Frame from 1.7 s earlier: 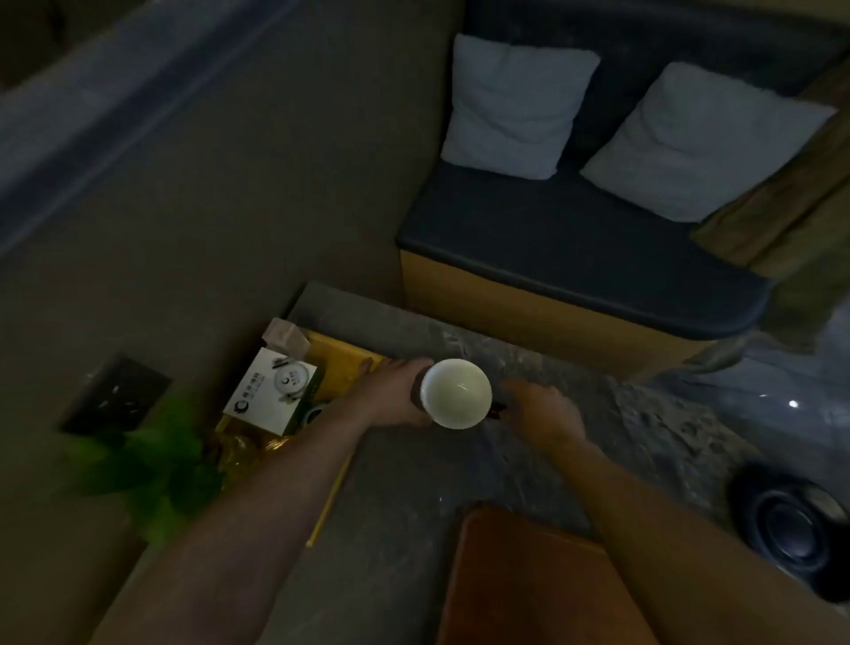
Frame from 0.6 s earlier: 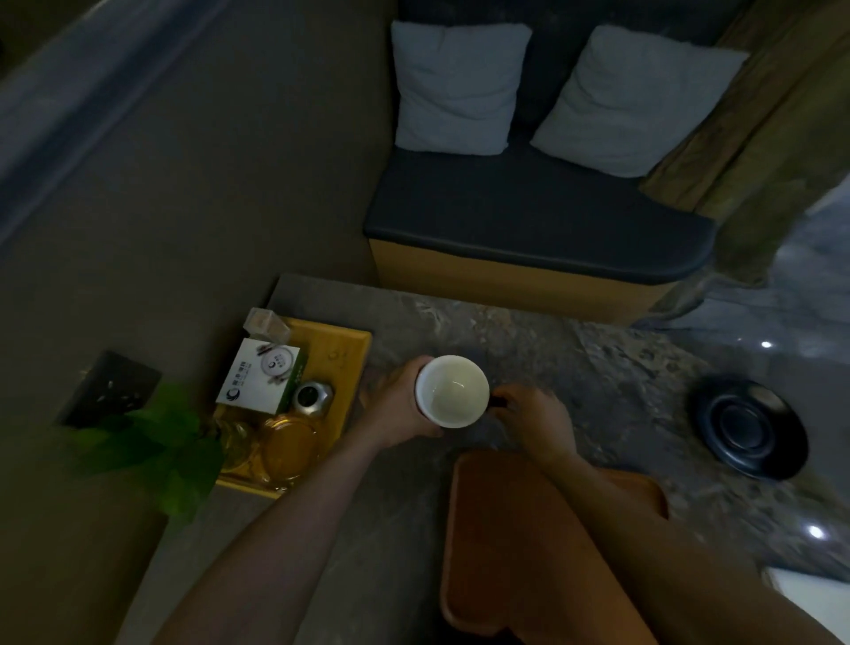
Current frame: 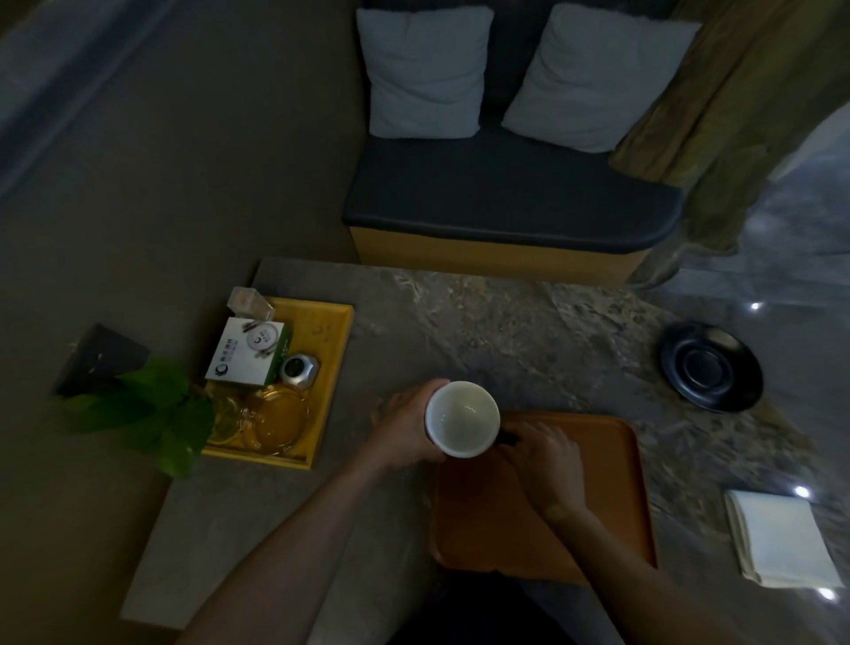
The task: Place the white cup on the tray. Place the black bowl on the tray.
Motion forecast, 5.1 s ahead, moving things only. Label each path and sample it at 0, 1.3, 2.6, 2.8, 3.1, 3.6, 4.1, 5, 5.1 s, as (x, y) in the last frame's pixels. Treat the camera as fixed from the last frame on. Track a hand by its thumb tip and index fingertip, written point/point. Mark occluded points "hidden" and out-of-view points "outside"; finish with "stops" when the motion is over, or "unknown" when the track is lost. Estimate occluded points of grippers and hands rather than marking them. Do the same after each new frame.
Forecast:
shallow black bowl: (711, 367) (711, 367) (711, 367) (711, 367) (711, 367) (711, 367) (713, 368) (728, 369) (737, 374)
left hand: (458, 455)/(452, 380) (458, 482)/(429, 441) (677, 534)/(674, 509) (661, 478)/(655, 456) (655, 411)/(646, 395) (660, 376)/(646, 345) (679, 395)/(659, 333) (703, 407)/(674, 329) (712, 413)/(678, 332)
right hand: (499, 447)/(498, 432) (533, 498)/(541, 484) outside (849, 524)/(828, 507) (823, 451)/(811, 432) (776, 396)/(777, 359) (745, 413)/(758, 346) (753, 422)/(772, 347) (761, 427)/(782, 348)

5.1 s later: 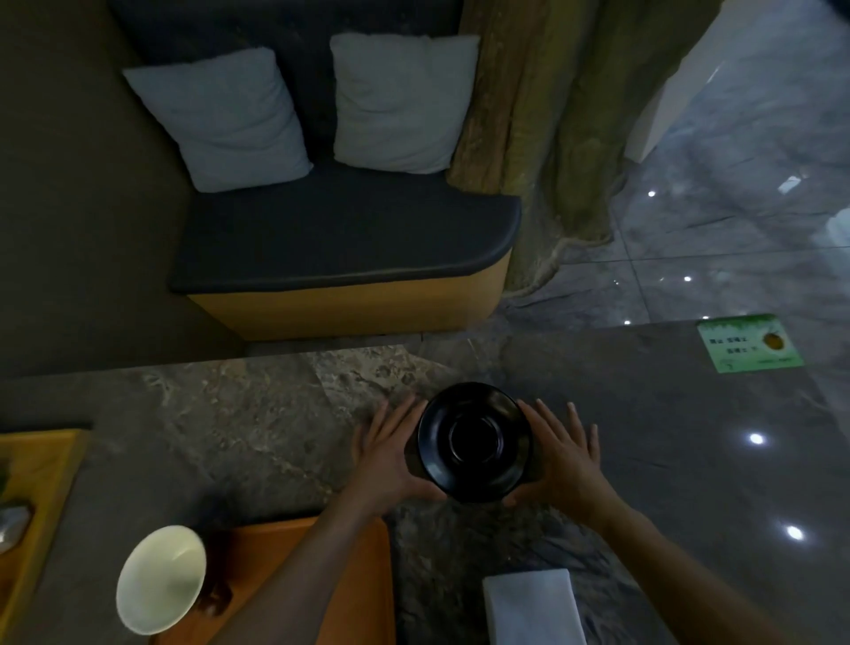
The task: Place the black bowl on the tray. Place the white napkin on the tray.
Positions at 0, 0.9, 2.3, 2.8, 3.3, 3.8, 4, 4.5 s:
shallow black bowl: (474, 442) outside outside (318, 637) (319, 634) stops
left hand: (449, 494)/(422, 398) outside/(339, 606) outside/(250, 611) outside/(256, 594) outside/(252, 592) outside outside (502, 623)/(485, 570)
right hand: (500, 500)/(522, 400) outside/(471, 554) outside/(371, 586) outside/(373, 571) outside/(376, 574) outside outside/(525, 628) outside/(555, 557)

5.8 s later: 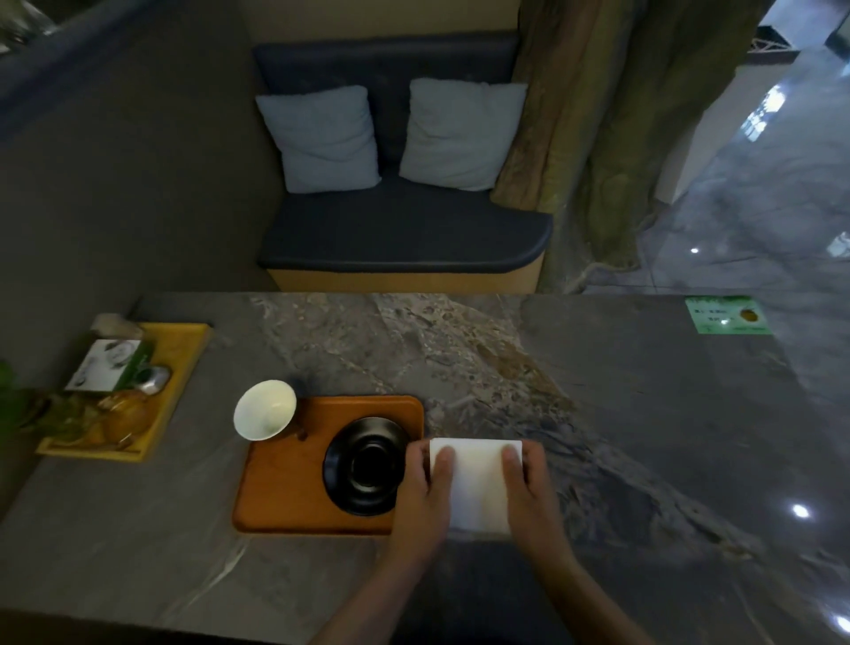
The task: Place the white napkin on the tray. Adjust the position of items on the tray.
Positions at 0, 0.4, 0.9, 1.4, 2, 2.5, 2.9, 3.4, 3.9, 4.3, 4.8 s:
folded white napkin: (477, 484) (362, 502) (279, 510) (272, 492) stops
left hand: (449, 448)/(444, 442) (328, 467)/(324, 459) (250, 486)/(251, 469) (242, 479)/(242, 455) (255, 488)/(251, 456) (243, 520)/(250, 486) (242, 526)/(249, 501) (237, 525)/(248, 501) (230, 428)/(236, 393) (240, 436)/(257, 378) (248, 442)/(253, 388)
right hand: (509, 448)/(505, 451) (394, 462)/(393, 464) (300, 482)/(303, 468) (284, 493)/(297, 455) (288, 485)/(312, 448) (274, 530)/(297, 482) (283, 526)/(297, 481) (272, 515)/(293, 475) (259, 444)/(285, 394) (252, 441)/(288, 388) (261, 439)/(286, 382)

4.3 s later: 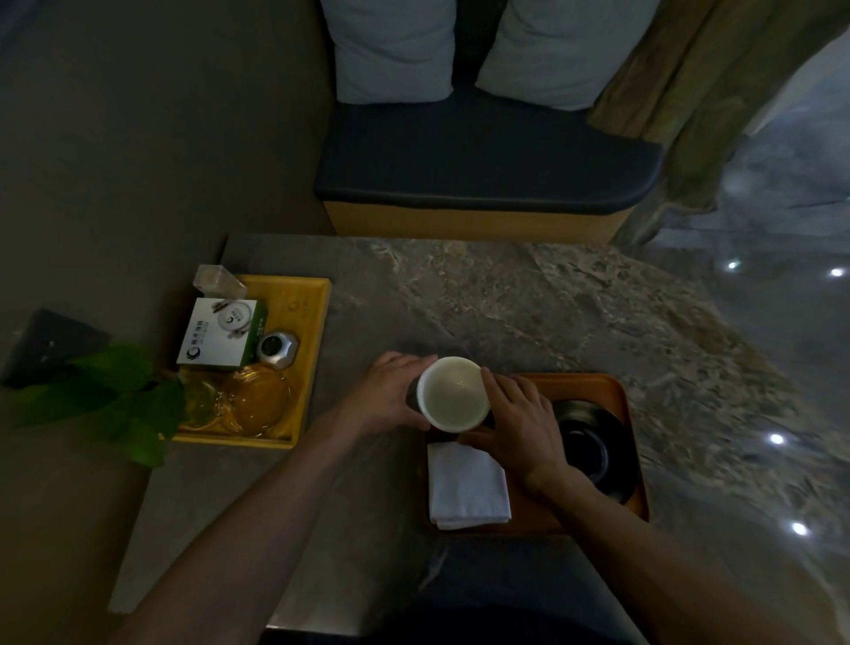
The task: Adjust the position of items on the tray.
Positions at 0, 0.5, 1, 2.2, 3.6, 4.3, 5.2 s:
left hand: (431, 425)/(433, 353) (445, 433)/(430, 365) (442, 434)/(442, 351) (461, 440)/(452, 358) (460, 438)/(440, 356) (479, 482)/(469, 461) (569, 506)/(530, 433)
right hand: (458, 435)/(483, 368) (464, 430)/(475, 360) (499, 408)/(488, 388) (524, 401)/(506, 388) (513, 403)/(505, 385) (582, 462)/(579, 445) (619, 504)/(631, 419)

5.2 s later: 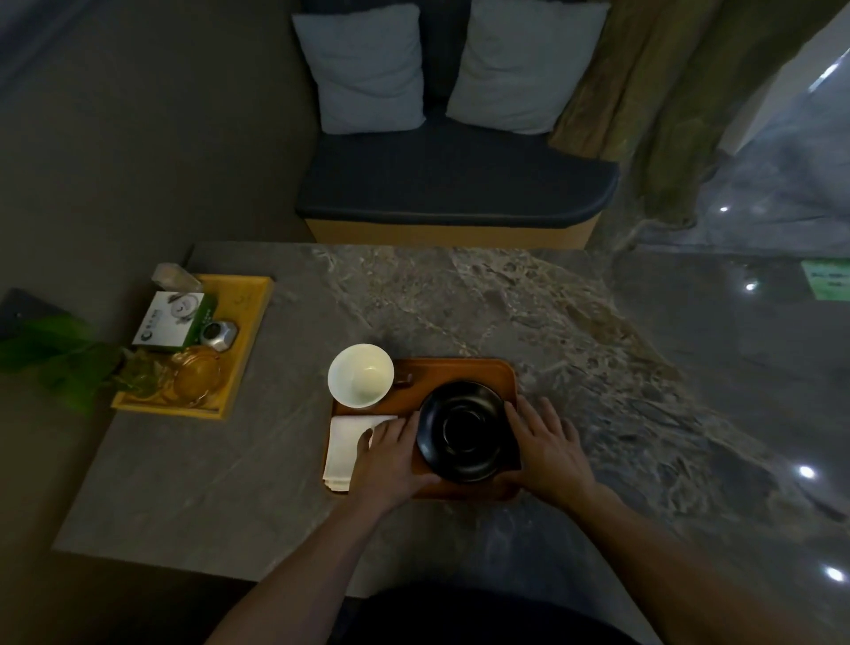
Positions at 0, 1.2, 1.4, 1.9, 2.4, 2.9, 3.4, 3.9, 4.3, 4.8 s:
left hand: (442, 471)/(417, 407) (437, 468)/(412, 403) (434, 465)/(411, 401) (431, 463)/(412, 399) (431, 460)/(413, 396) (429, 460)/(413, 397) (425, 466)/(408, 419) (381, 486)/(378, 466) (332, 486)/(335, 465) (320, 482)/(329, 430)
right hand: (491, 473)/(510, 398) (484, 465)/(502, 397) (482, 466)/(503, 398) (482, 467)/(503, 399) (481, 469)/(504, 401) (481, 468)/(505, 400) (485, 477)/(511, 418) (483, 528)/(491, 495) (430, 513)/(436, 486) (366, 488)/(381, 430)

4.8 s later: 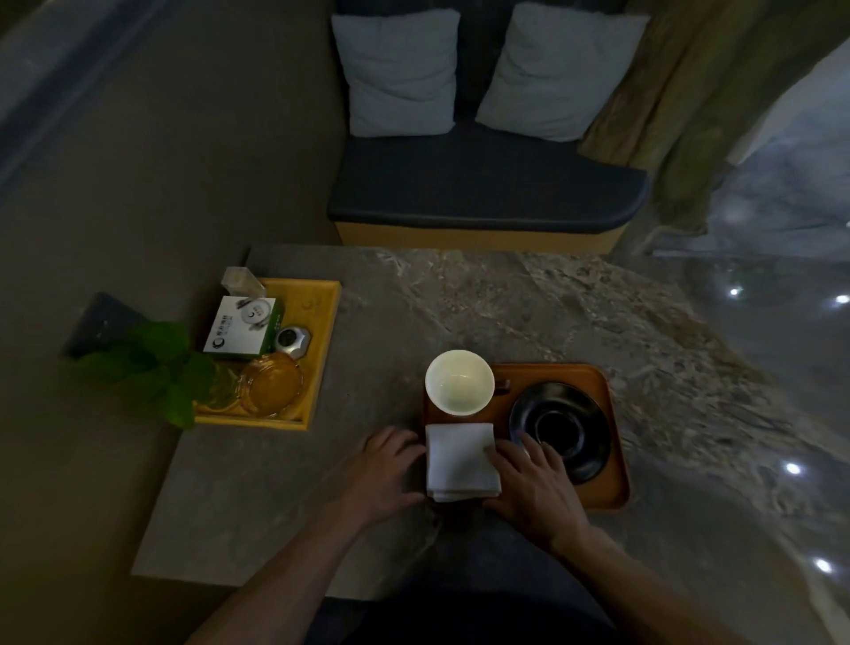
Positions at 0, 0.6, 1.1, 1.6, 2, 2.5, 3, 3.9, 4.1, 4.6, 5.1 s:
left hand: (427, 494)/(426, 440) (443, 496)/(440, 427) (447, 495)/(443, 428) (447, 494)/(444, 429) (446, 488)/(449, 436) (456, 494)/(451, 437) (453, 491)/(448, 435) (440, 532)/(437, 471) (439, 534)/(438, 469) (439, 544)/(439, 471) (440, 553)/(438, 476)
right hand: (481, 499)/(486, 439) (478, 488)/(482, 420) (480, 490)/(484, 421) (478, 489)/(486, 420) (479, 491)/(486, 421) (480, 486)/(486, 420) (479, 488)/(483, 422) (496, 537)/(496, 483) (502, 545)/(499, 489) (500, 555)/(501, 494) (493, 538)/(494, 474)

